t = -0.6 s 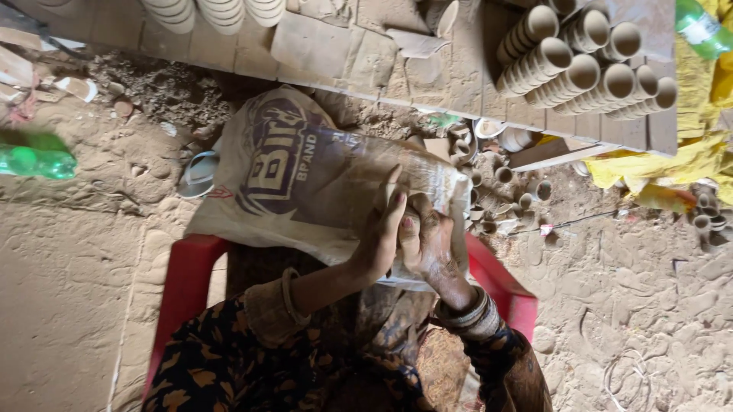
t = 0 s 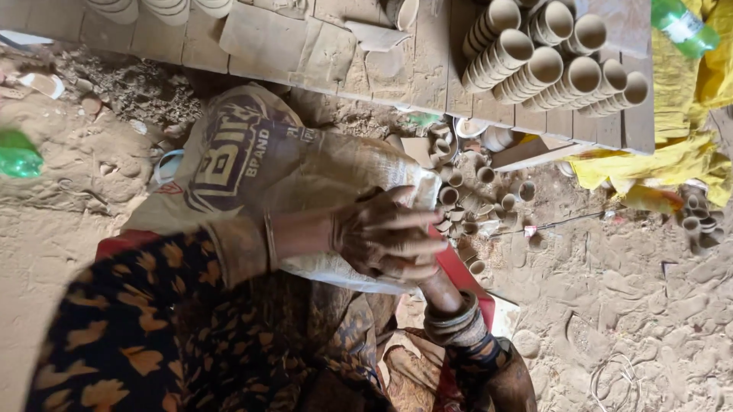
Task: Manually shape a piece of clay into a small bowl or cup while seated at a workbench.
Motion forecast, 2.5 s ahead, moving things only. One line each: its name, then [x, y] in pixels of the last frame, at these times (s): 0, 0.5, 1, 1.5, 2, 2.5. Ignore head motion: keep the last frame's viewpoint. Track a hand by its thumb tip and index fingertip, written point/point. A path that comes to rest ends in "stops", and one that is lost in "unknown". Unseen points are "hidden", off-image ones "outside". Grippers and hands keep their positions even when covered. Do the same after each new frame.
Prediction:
small piece of clay: hidden hidden [413, 241] [403, 245] [392, 249] hidden
left hand: [419, 286]/[442, 272] [434, 256]/[438, 226] [428, 256]/[434, 229] [409, 297]/[431, 274] [413, 204]/[423, 191] [424, 304]/[437, 285]
right hand: [408, 218]/[416, 202] [420, 225]/[413, 223] [413, 219]/[404, 217] [347, 226]/[342, 217] [409, 223]/[405, 208] [422, 218]/[438, 221]

